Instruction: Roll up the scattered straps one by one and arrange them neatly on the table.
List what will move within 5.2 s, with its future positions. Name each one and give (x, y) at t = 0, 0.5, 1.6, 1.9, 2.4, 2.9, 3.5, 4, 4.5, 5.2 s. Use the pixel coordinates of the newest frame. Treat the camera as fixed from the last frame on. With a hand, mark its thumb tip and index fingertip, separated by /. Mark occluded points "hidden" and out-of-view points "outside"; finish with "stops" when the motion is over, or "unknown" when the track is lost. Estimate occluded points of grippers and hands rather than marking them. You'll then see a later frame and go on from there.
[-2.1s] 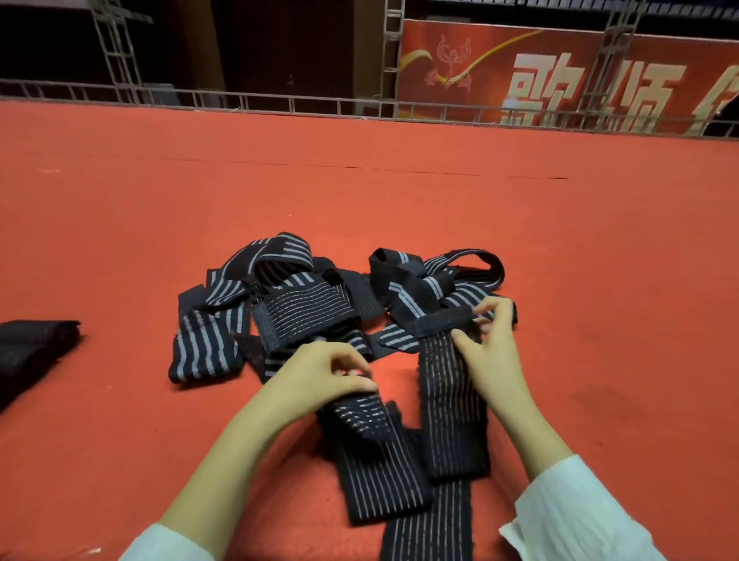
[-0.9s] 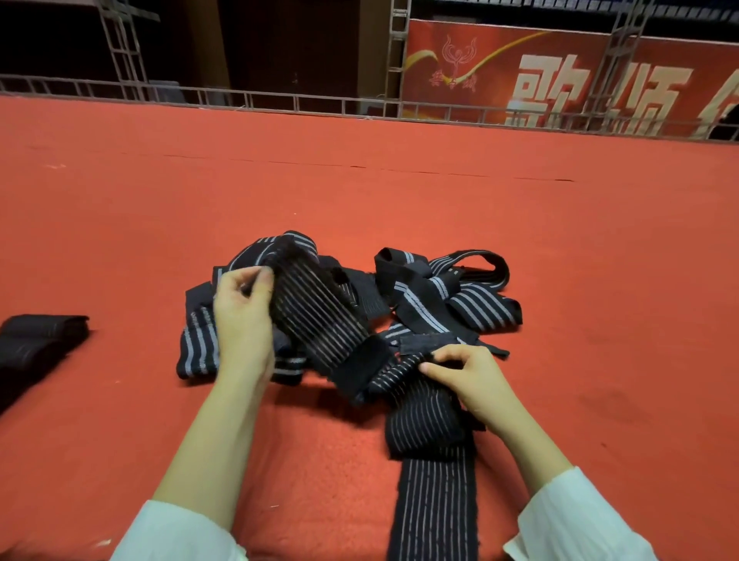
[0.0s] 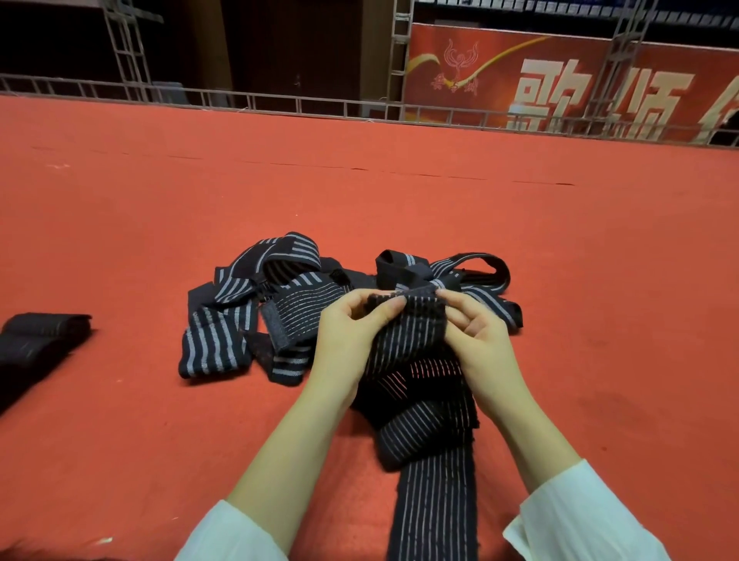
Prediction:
black pinstriped strap: (418, 393) (415, 393) (450, 192) (447, 170) (430, 259) (414, 391) (415, 398) (415, 399) (414, 401) (407, 392)
left hand: (401, 301)/(399, 297) (395, 299)/(393, 302) (459, 41)/(415, 60) (434, 81)/(398, 70) (430, 51)/(433, 48) (392, 325)/(410, 315) (404, 336)/(405, 330) (400, 335)/(411, 320) (404, 330)/(406, 325) (406, 325)/(404, 318)
right hand: (428, 315)/(425, 294) (428, 316)/(424, 304) (488, 8)/outside outside (462, 72)/(441, 66) (426, 331)/(411, 316) (419, 331)/(413, 321) (419, 323)/(414, 325) (417, 323)/(406, 324) (419, 322)/(407, 323)

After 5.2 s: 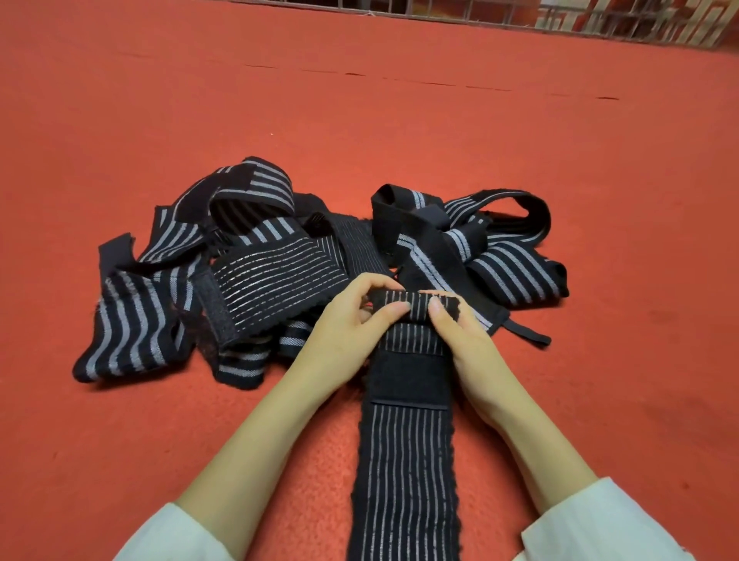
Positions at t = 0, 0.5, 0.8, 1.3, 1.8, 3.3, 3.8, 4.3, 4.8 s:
black pinstriped strap: (409, 399) (414, 403) (413, 397) (416, 392) (419, 380) (424, 333) (427, 318) (424, 319) (422, 304)
left hand: (411, 304)/(408, 293) (407, 307)/(412, 295) (408, 314)/(412, 295) (412, 322)/(416, 298) (408, 294)/(412, 299) (422, 305)/(414, 272) (417, 308)/(411, 278) (412, 315)/(412, 293) (406, 304)/(402, 280)
right hand: (430, 298)/(412, 295) (420, 316)/(421, 299) (427, 308)/(417, 303) (419, 307)/(419, 294) (419, 312)/(419, 282) (436, 300)/(437, 275) (446, 294)/(441, 281) (441, 296)/(429, 281) (432, 305)/(435, 275)

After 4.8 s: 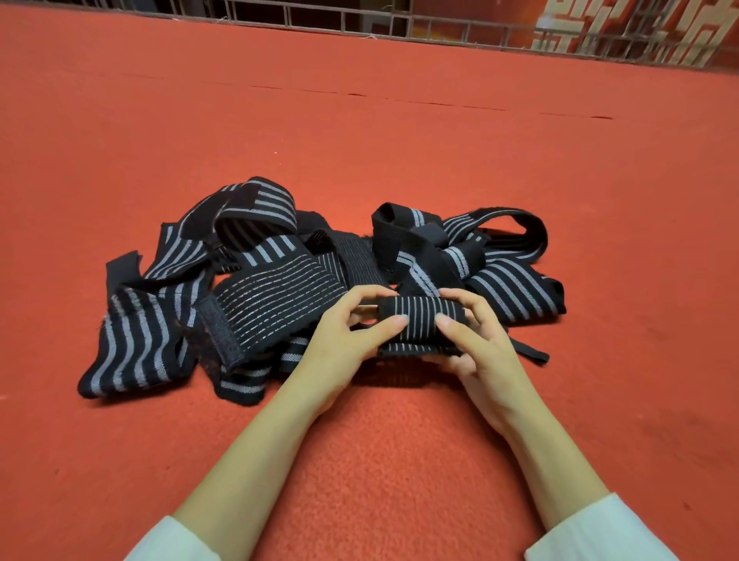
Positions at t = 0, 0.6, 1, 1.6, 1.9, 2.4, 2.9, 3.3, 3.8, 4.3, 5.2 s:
black pinstriped strap: (420, 322) (419, 315) (152, 392) outside outside (11, 321) (9, 318) outside outside stops
black pinstriped strap: (275, 303) (275, 303) (275, 303) (275, 303) (275, 303) (275, 303) (275, 303) (275, 303) (275, 303) (275, 303) (374, 317)
left hand: (405, 320)/(401, 297) (402, 321)/(404, 282) (129, 402)/(118, 352) outside outside/(2, 345) outside/(15, 293) outside/(4, 290) outside (119, 298)/(142, 243) (340, 345)/(337, 272) (303, 351)/(325, 323)
right hand: (431, 322)/(433, 292) (425, 324)/(439, 291) (171, 424)/(193, 354) outside outside/(5, 371) (15, 334)/(37, 298) (8, 333)/(31, 298) outside/(37, 279) (212, 287)/(241, 248) (420, 373)/(421, 315) (418, 345)/(413, 318)

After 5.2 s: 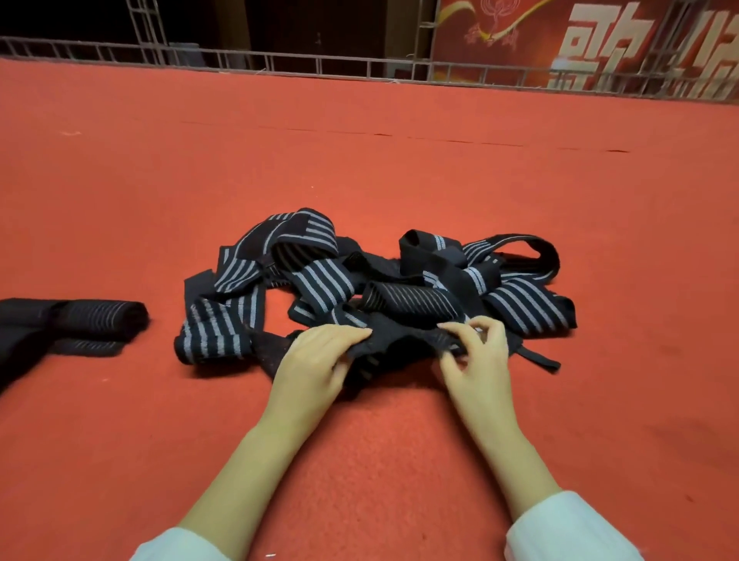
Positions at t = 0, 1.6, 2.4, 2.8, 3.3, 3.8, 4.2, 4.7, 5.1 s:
black pinstriped strap: (404, 324) (454, 401) (434, 389) (454, 326) (488, 434) (431, 460) (432, 480) (441, 477) (441, 477)
left hand: (345, 351)/(362, 328) (394, 422)/(436, 394) (422, 331)/(429, 313) (459, 268)/(461, 272) unknown
right hand: (442, 351)/(437, 327) (448, 356)/(436, 360) (454, 339)/(442, 325) (517, 297)/(510, 288) unknown

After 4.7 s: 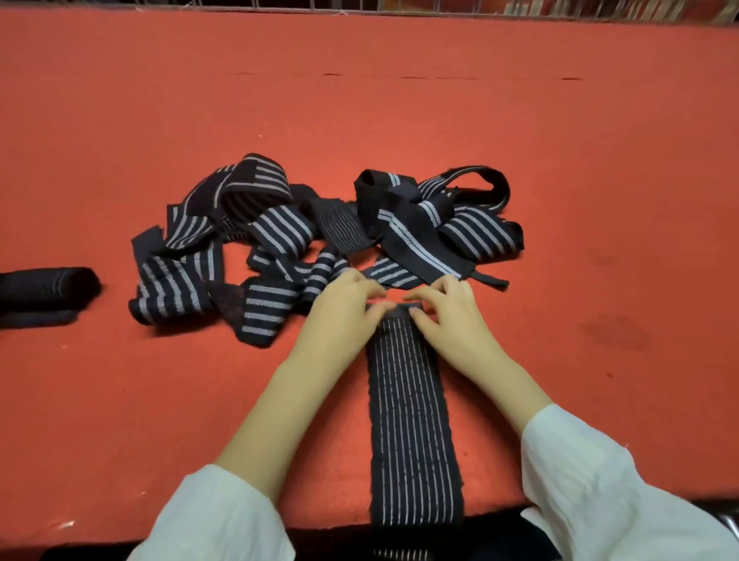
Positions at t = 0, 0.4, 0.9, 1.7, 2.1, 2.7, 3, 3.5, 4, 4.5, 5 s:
black pinstriped strap: (342, 224) (342, 224) (353, 211) (383, 237) (372, 247) (375, 227) (378, 239) (382, 247) (390, 255) (374, 240) (359, 230)
black strap with wide gray stripes: (282, 260) (282, 260) (282, 260) (282, 260) (282, 260) (271, 240) (272, 234) (258, 232) stops
left hand: (387, 295)/(383, 289) (367, 256)/(354, 240) (379, 229)/(386, 238) (364, 248)/(384, 218) (337, 238)/(330, 206) (337, 215)/(315, 182) (347, 209)/(336, 188) (340, 223)/(342, 214) (390, 232)/(378, 215) (375, 228)/(381, 219) (325, 193)/(328, 218)
right hand: (413, 307)/(402, 295) (381, 259)/(369, 238) (391, 227)/(371, 227) (395, 228)/(382, 232) (387, 243)/(386, 237) (402, 236)/(403, 241) (393, 259)/(392, 264) (396, 238)/(393, 234) (397, 225)/(379, 231) (391, 230)/(398, 232) (403, 234)/(408, 231)

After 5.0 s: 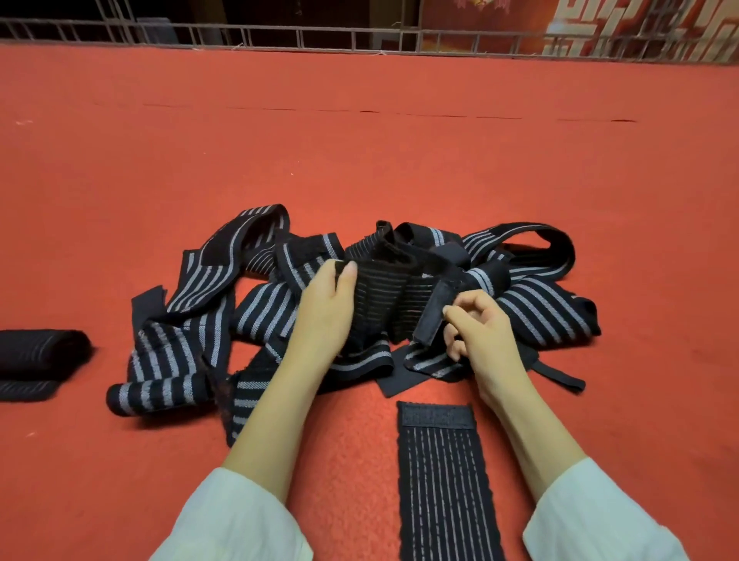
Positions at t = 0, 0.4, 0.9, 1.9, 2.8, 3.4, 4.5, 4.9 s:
black pinstriped strap: (393, 301) (391, 282) (367, 269) (366, 276) (390, 317) (397, 298) (384, 460) (367, 549)
left hand: (355, 259)/(356, 288) (368, 273)/(371, 281) (350, 268)/(346, 277) (343, 271)/(335, 291) (334, 287)/(330, 275) (410, 303)/(393, 261) (292, 460)/(293, 461) (352, 478)/(350, 442)
right hand: (446, 309)/(454, 308) (409, 292)/(404, 262) (378, 296)/(385, 287) (400, 289)/(391, 279) (387, 291)/(386, 278) (405, 266)/(387, 260) (546, 421)/(516, 403) (470, 460)/(438, 465)

